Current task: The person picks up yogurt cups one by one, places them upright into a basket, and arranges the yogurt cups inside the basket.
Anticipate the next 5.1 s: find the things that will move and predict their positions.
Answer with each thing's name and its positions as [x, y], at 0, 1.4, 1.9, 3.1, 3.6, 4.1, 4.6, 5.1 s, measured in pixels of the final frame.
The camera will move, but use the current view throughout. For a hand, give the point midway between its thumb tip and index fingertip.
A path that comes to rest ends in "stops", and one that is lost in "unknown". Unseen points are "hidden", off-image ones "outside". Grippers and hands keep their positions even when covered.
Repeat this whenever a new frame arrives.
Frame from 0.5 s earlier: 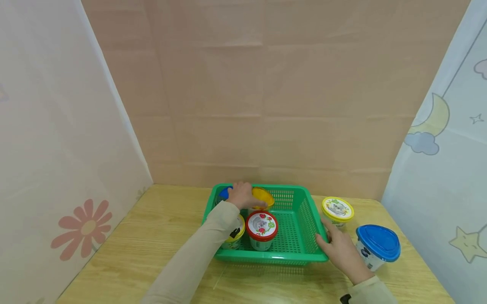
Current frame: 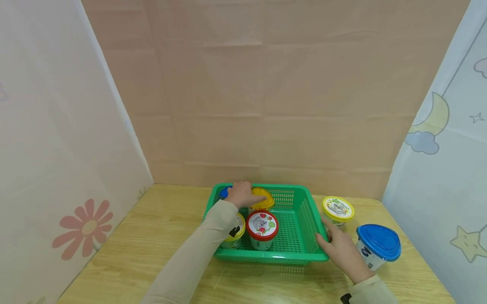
yogurt cup with blue triangular lid: [377, 247] [377, 247] [377, 247] [375, 247] [373, 246] [368, 234] [366, 221] [348, 202]
left hand: [262, 200] [211, 212] stops
right hand: [323, 228] [324, 229] [331, 225] [390, 240] [389, 240] [383, 227] [380, 214] [358, 194]

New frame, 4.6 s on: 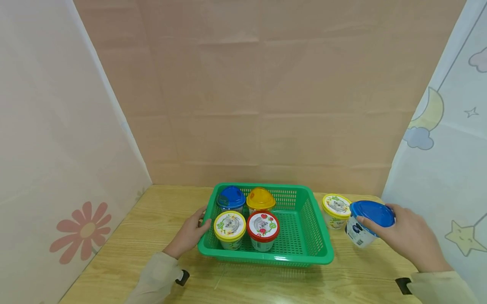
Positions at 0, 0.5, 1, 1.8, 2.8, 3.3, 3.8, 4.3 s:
yogurt cup with blue triangular lid: [369, 223] [351, 203] [328, 193] [300, 194] [293, 203] stops
right hand: [384, 216] [361, 196] [336, 183] [308, 189] [300, 199] [297, 204] [300, 205] [327, 198]

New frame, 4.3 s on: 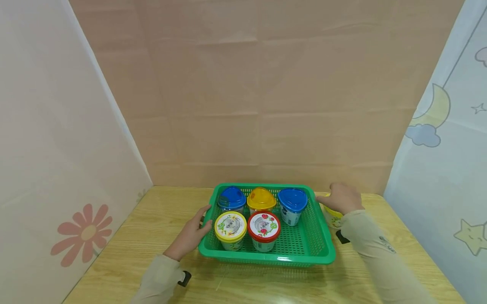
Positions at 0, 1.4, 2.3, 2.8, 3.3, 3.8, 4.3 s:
round yogurt cup with yellow-rimmed koala lid: [335, 215] [337, 210] [342, 212] [344, 205] [342, 200] [331, 200] [315, 210]
right hand: [329, 197] [347, 211] [354, 211] [356, 207] [354, 200] [341, 200] [325, 211]

